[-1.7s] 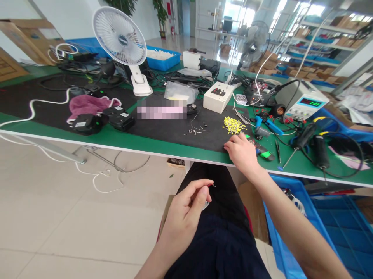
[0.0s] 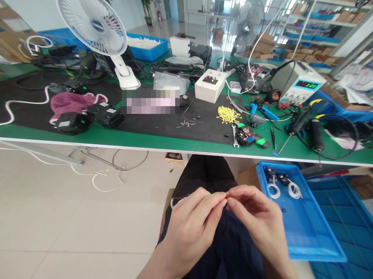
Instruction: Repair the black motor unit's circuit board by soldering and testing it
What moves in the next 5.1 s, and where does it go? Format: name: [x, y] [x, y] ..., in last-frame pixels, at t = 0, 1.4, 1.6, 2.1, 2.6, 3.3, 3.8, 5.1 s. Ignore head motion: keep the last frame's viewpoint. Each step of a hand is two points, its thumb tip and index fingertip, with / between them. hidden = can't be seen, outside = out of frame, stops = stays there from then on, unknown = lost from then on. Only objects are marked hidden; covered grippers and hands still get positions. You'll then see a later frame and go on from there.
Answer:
coiled white cable: [177, 202] [183, 195] [186, 195] [181, 204] [186, 200] [189, 197] [187, 200] [189, 198]
left hand: [218, 206]/[228, 197] [216, 210]/[226, 204] [214, 212]/[230, 203] [217, 217]/[232, 206] [219, 221]/[234, 216] [222, 217]/[236, 211] [219, 221]/[235, 215] [224, 216]/[234, 207]
right hand: [229, 202]/[231, 197] [239, 211]/[242, 210] [238, 214]/[243, 215] [240, 219]/[238, 219] [241, 219]/[242, 222] [244, 217]/[246, 220] [241, 217]/[240, 220] [241, 216]/[240, 217]

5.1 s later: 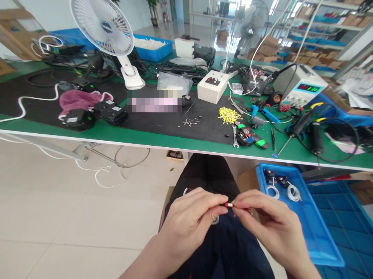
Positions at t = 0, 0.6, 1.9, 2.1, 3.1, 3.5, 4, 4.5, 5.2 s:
black motor unit with circuit board: [245, 136] [245, 136] [246, 135] [259, 151] [240, 199] [239, 194] [240, 199] stops
coiled white cable: [188, 193] [185, 194] [202, 198] [201, 198] [179, 199] [178, 198] [217, 211] [216, 211] hidden
left hand: [221, 211]/[230, 203] [220, 211]/[228, 206] [202, 181]/[204, 181] [204, 181]/[208, 179] [220, 200]/[228, 185] [215, 201]/[225, 186] [217, 200]/[223, 194] [222, 201]/[222, 199] [226, 207]/[222, 200]
right hand: [237, 212]/[236, 212] [238, 214]/[237, 215] [242, 141]/[257, 125] [256, 151]/[261, 139] [248, 198]/[242, 184] [235, 205]/[249, 182] [231, 208]/[248, 185] [230, 209]/[240, 186] [233, 210]/[237, 189]

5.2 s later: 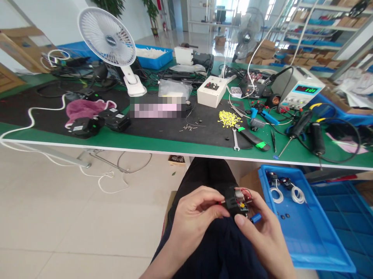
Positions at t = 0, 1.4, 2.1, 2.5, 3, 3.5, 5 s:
black motor unit with circuit board: [239, 204] [242, 212] [247, 214] stops
coiled white cable: hidden [218, 195] [207, 192] [215, 206] [217, 213] [219, 225] [220, 203]
left hand: [228, 210]/[224, 203] [218, 212]/[226, 207] [219, 217]/[232, 208] [225, 215]/[233, 210] [225, 218]/[233, 214] [223, 214]/[230, 212] [223, 214]/[230, 210]
right hand: [235, 214]/[239, 192] [232, 220]/[242, 203] [237, 220]/[245, 202] [239, 219]/[247, 197] [239, 220]/[246, 201] [239, 219]/[249, 203] [240, 220]/[250, 198]

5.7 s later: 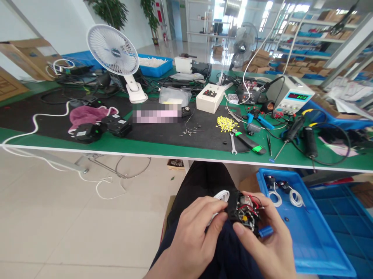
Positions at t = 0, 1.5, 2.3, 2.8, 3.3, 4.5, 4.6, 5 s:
black motor unit with circuit board: [244, 212] [240, 227] [190, 175] [202, 174] [203, 180] [205, 186] [205, 187] [214, 191]
coiled white cable: [220, 200] [212, 231] [198, 226] [218, 204] [219, 201] [226, 210] [226, 206] [233, 243]
silver open-end wrench: [233, 144] [233, 144] [237, 150] [258, 209] [230, 226] [220, 242] [223, 243] [245, 192]
left hand: [222, 216]/[230, 211] [222, 237]/[222, 204] [185, 182]/[188, 180] [204, 182]/[200, 174] [212, 188]/[196, 175] [217, 197]/[194, 181] [216, 197]/[195, 180] [218, 201]/[215, 186]
right hand: [237, 218]/[246, 201] [238, 257]/[243, 195] [238, 165]/[235, 158] [264, 218]/[278, 219] [229, 248]/[231, 247] [221, 258]/[211, 268] [223, 253]/[218, 260] [258, 182]/[251, 181]

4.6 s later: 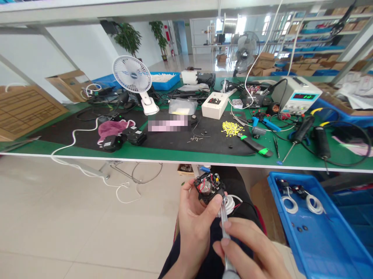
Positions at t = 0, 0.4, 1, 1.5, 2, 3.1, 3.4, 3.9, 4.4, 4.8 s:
black motor unit with circuit board: [210, 187] [219, 191] [210, 190] [216, 195] [218, 196] [212, 152] stops
coiled white cable: [230, 205] [236, 238] [225, 219] [230, 234] [230, 236] [211, 164] [208, 164] [206, 158] hidden hidden
silver open-end wrench: [226, 234] [248, 192] [243, 238] [265, 228] [265, 223] [240, 144] stops
left hand: [220, 196]/[202, 181] [222, 199]/[220, 187] [216, 197]/[206, 184] [221, 205]/[211, 186] [223, 208]/[213, 187] [217, 157]/[212, 145] [218, 162]/[213, 148] [209, 162]/[207, 152] [207, 162]/[211, 155] [204, 165]/[209, 158]
right hand: [227, 245]/[221, 248] [260, 182]/[254, 182] [239, 240]/[240, 237] [266, 231]/[266, 229] [274, 226]/[269, 225] [243, 148]/[241, 147] [228, 155]/[228, 147] [216, 160]/[216, 147] [216, 160]/[215, 151] [216, 161]/[213, 157]

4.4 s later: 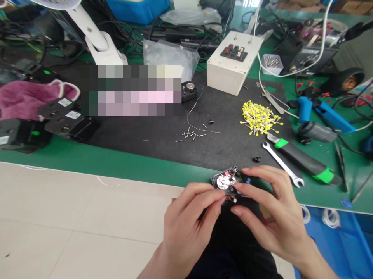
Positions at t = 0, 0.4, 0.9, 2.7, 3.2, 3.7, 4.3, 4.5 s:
black motor unit with circuit board: [229, 184] [228, 184] [229, 187] hidden hidden [230, 189] [237, 185] [235, 184]
black-handled soldering iron: [340, 38] [340, 38] [340, 38] [340, 38] [350, 37] [352, 171] [313, 195] [307, 197]
right hand: [235, 204]/[237, 188] [235, 205]/[231, 205] [233, 216]/[229, 214] outside outside outside [359, 204]/[351, 203] [348, 202]/[338, 201]

